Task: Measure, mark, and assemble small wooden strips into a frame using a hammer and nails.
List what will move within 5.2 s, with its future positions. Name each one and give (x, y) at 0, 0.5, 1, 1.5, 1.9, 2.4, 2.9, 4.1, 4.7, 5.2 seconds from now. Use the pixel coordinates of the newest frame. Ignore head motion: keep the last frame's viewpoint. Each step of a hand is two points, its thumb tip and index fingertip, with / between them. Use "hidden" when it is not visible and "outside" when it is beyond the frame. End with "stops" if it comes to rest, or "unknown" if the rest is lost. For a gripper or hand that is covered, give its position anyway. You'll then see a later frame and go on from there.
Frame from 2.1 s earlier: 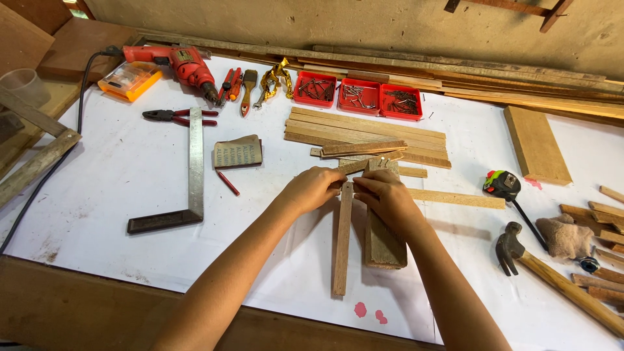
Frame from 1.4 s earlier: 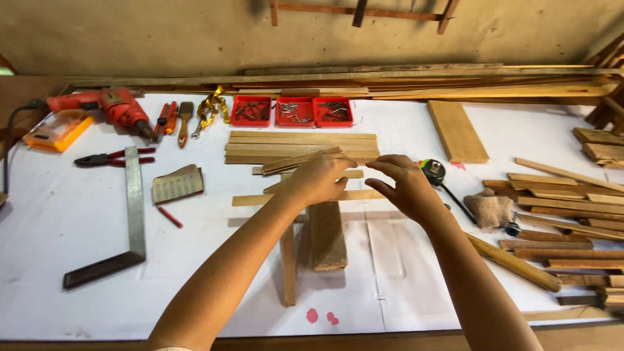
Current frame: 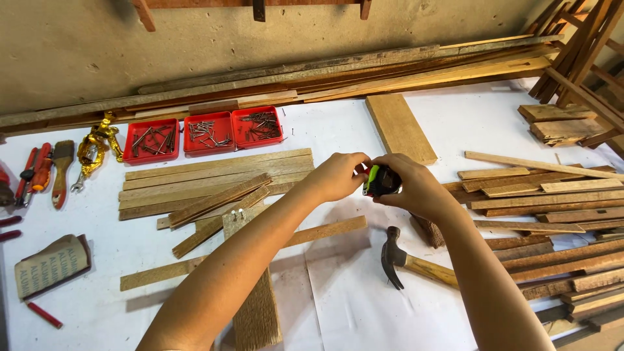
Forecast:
black and green tape measure: (381, 181) (329, 230) (262, 255) (252, 257) (267, 247) (268, 245) (273, 241) (260, 268) (212, 270) (238, 256)
left hand: (366, 176)/(370, 166) (306, 222)/(311, 209) (239, 273)/(255, 226) (221, 288)/(238, 242) (234, 252)/(243, 227) (239, 249)/(246, 232) (255, 269)/(249, 241) (232, 254)/(229, 245) (192, 271)/(188, 262) (195, 265)/(191, 256)
right hand: (374, 201)/(373, 164) (330, 257)/(315, 211) (274, 267)/(254, 227) (267, 261)/(255, 232) (264, 265)/(259, 239) (271, 254)/(271, 221) (270, 235)/(282, 197) (244, 284)/(244, 242) (199, 296)/(182, 268) (229, 285)/(216, 253)

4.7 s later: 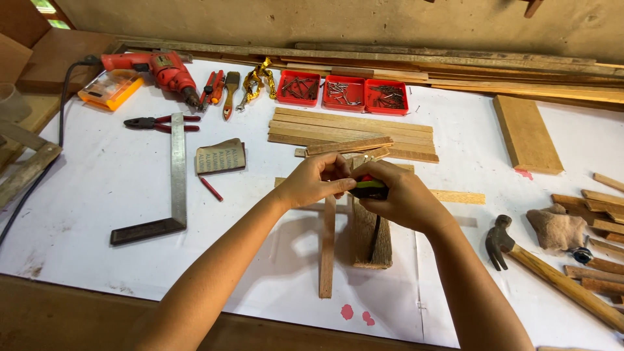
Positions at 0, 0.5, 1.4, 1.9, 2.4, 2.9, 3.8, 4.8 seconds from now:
black and green tape measure: (370, 188) (384, 187) (397, 189) (395, 190) (392, 189) (397, 191) (374, 168) (323, 173)
T-shaped joined wooden strips: (378, 191) (378, 191) (378, 191) (378, 191) (380, 193) (379, 191) (379, 191) (304, 198)
left hand: (352, 185)/(347, 179) (345, 185)/(342, 178) (334, 196)/(334, 184) (334, 196)/(335, 187) (334, 188)/(333, 182) (372, 181)/(374, 166) (385, 180)/(375, 164) (336, 186)/(331, 172)
right hand: (362, 201)/(355, 177) (377, 205)/(374, 178) (389, 202)/(386, 178) (383, 203)/(382, 181) (382, 201)/(380, 178) (385, 206)/(393, 178) (409, 200)/(399, 176) (330, 209)/(328, 199)

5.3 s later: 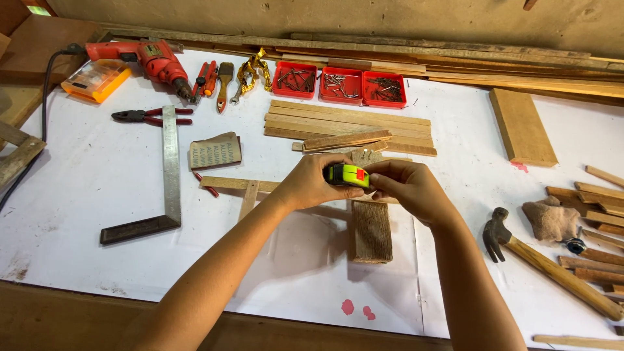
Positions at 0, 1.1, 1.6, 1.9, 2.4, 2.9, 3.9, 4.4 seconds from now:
black and green tape measure: (346, 175) (367, 185) (364, 186) (366, 186) (351, 186) (349, 186) (340, 187) (342, 188)
left hand: (360, 197)/(353, 175) (376, 208)/(366, 179) (373, 208)/(361, 182) (372, 208)/(365, 180) (359, 207)/(346, 186) (357, 208)/(348, 188) (346, 206)/(340, 186) (348, 208)/(342, 188)
right hand: (374, 179)/(364, 173) (414, 199)/(409, 192) (410, 200)/(405, 192) (398, 210)/(392, 185) (400, 205)/(392, 185) (402, 206)/(394, 192) (380, 206)/(371, 193) (378, 205)/(370, 191)

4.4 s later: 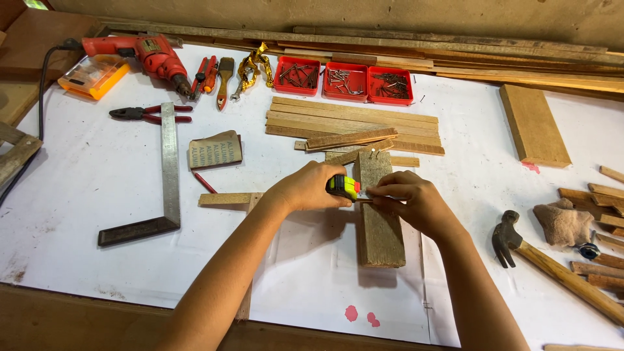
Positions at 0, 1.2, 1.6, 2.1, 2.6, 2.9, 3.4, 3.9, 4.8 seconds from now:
black and green tape measure: (342, 187) (339, 187) (358, 148) (349, 181) stops
T-shaped joined wooden strips: (302, 200) (302, 194) (301, 152) (306, 186) (308, 189) (308, 189) (309, 186) (307, 190) (306, 194)
left hand: (349, 208)/(342, 187) (343, 206)/(340, 187) (357, 172)/(353, 153) (352, 203)/(352, 180) (354, 202)/(354, 181) (355, 202)/(351, 182) (350, 199)/(350, 181) (346, 202)/(347, 182) (346, 203)/(349, 183)
right hand: (379, 205)/(371, 190) (370, 206)/(364, 186) (386, 175)/(379, 155) (378, 204)/(371, 182) (382, 202)/(377, 191) (384, 201)/(376, 193) (385, 201)/(376, 191) (385, 202)/(376, 193) (386, 204)/(377, 181)

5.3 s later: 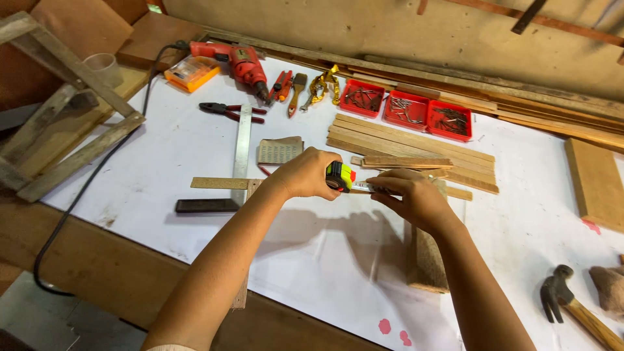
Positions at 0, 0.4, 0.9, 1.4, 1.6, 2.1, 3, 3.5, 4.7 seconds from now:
black and green tape measure: (340, 176) (271, 163) (239, 151) (264, 152) (301, 159) (408, 189) (409, 194) (410, 196) (413, 203)
T-shaped joined wooden strips: (294, 186) (236, 183) (219, 180) (240, 178) (270, 179) (353, 192) (361, 200) (357, 200) (357, 196)
short red pencil: (266, 173) (266, 173) (263, 170) (296, 174) (341, 170) (464, 192) (493, 233) (457, 220) (464, 192)
left hand: (336, 196)/(338, 176) (267, 184)/(268, 155) (237, 169)/(233, 155) (263, 171)/(260, 147) (298, 178)/(297, 162) (400, 208)/(404, 192) stops
right hand: (375, 197)/(371, 184) (299, 181)/(305, 175) (263, 175)/(268, 168) (302, 179)/(298, 175) (348, 175)/(350, 172) (467, 196)/(464, 185) (473, 242)/(469, 224) (444, 223)/(441, 211) (456, 198)/(453, 185)

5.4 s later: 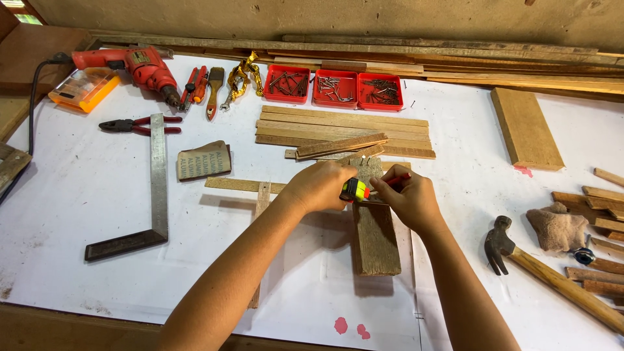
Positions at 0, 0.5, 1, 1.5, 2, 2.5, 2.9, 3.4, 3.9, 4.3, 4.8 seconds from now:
black and green tape measure: (355, 190) (356, 191) (354, 191) (350, 186) (353, 172) (300, 143) (257, 141) (257, 152) stops
T-shaped joined wooden strips: (304, 191) (305, 192) (305, 192) (272, 188) (268, 184) (267, 185) (267, 185) (267, 185) (267, 185) (260, 181) (291, 193)
short red pencil: (392, 182) (391, 183) (391, 182) (393, 196) (383, 188) (322, 146) (274, 136) (275, 144) (271, 153) (269, 159) (269, 159)
left hand: (343, 204)/(346, 185) (345, 206)/(346, 186) (344, 205)/(345, 186) (349, 203)/(347, 185) (363, 192)/(347, 161) (292, 153)/(288, 129) (247, 142)/(245, 126) (247, 147)/(242, 146) (275, 168)/(270, 158) (293, 193)/(299, 183) (345, 214)/(349, 194)
right hand: (374, 182)/(381, 188) (373, 187)/(379, 191) (375, 183)/(381, 188) (370, 198)/(374, 189) (360, 198)/(364, 166) (301, 159)/(306, 142) (256, 149)/(263, 133) (270, 148)/(262, 136) (292, 157)/(287, 151) (326, 198)/(322, 182) (383, 211)/(378, 199)

